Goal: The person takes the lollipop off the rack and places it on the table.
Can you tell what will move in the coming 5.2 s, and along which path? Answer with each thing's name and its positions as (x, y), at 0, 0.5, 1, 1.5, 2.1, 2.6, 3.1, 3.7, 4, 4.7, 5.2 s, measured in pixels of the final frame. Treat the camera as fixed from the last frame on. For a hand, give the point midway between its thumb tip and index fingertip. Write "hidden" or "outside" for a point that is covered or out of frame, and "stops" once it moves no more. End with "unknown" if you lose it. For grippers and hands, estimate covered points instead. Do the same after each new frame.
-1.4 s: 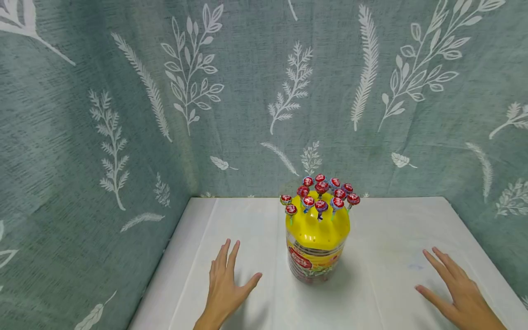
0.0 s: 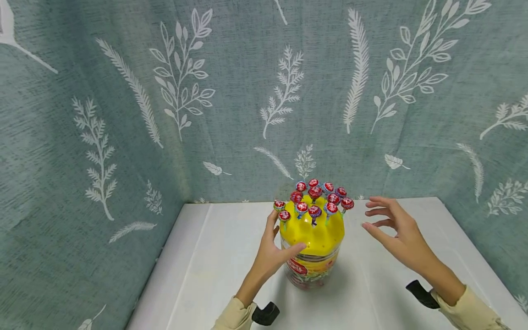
red lollipop with green stick: (347, 204) (345, 206) (347, 199) (359, 192) (352, 196) (347, 203) hidden hidden hidden hidden hidden
right hand: (357, 212) (336, 207) (338, 203) (349, 193) (344, 198) (339, 204) (333, 210) (332, 218) (332, 219) (336, 222) (341, 215)

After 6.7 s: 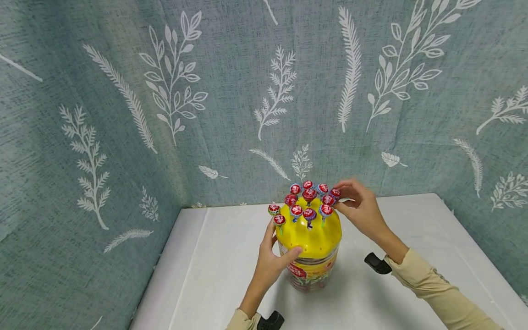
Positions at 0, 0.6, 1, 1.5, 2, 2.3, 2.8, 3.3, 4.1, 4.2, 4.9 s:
purple lollipop with yellow stick: (335, 193) (337, 187) (346, 185) (350, 189) (350, 198) (350, 202) (350, 210) (347, 217) stops
right hand: (325, 194) (328, 188) (336, 187) (341, 191) (341, 199) (342, 204) (343, 212) (340, 218) (345, 219) (344, 219) (346, 211)

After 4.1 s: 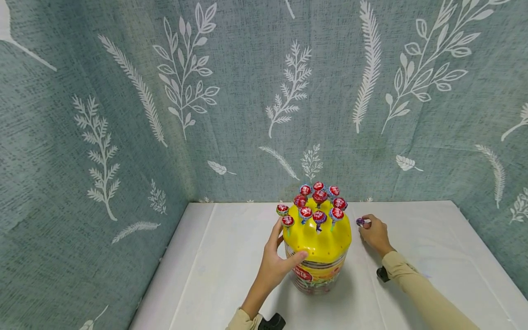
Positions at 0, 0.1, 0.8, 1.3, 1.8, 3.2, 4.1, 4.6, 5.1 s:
purple lollipop with yellow stick: (340, 204) (340, 204) (340, 204) (340, 204) (340, 204) (339, 202) (345, 196) (360, 192) (372, 195)
right hand: (354, 223) (353, 222) (356, 214) (358, 202) (355, 198) (332, 205) (334, 197) (349, 195) (361, 196)

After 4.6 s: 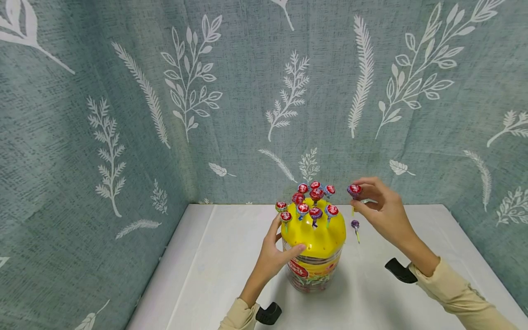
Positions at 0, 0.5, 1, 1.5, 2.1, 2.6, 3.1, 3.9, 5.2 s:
purple lollipop with yellow stick: (354, 191) (366, 194) (371, 200) (372, 206) (372, 213) (370, 218) (368, 223) stops
right hand: (344, 193) (356, 196) (360, 200) (363, 205) (364, 213) (363, 220) (362, 225) (366, 222) (358, 208)

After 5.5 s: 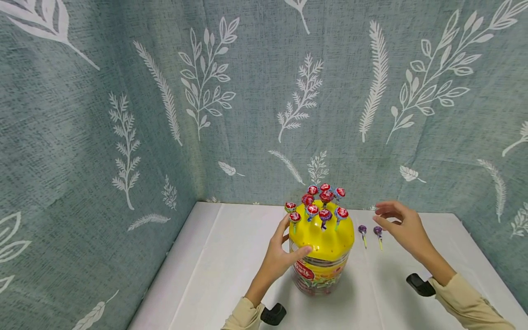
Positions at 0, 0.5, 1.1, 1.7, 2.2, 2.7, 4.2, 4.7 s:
blue lollipop with green stick: (342, 213) (342, 213) (342, 213) (341, 213) (339, 213) (346, 205) (383, 202) (392, 207)
right hand: (365, 210) (360, 209) (346, 213) (334, 215) (331, 215) (338, 209) (374, 207) (382, 209)

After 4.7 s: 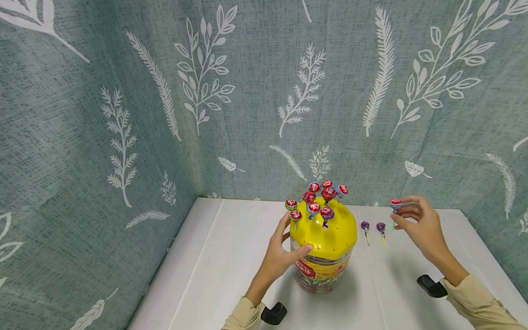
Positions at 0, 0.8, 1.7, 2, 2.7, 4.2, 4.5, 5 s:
blue lollipop with green stick: (396, 204) (402, 214) (396, 226) (396, 227) (395, 230) (395, 230) (395, 230) hidden
right hand: (386, 207) (395, 216) (391, 228) (391, 230) (393, 225) (366, 196) (359, 196) (346, 196)

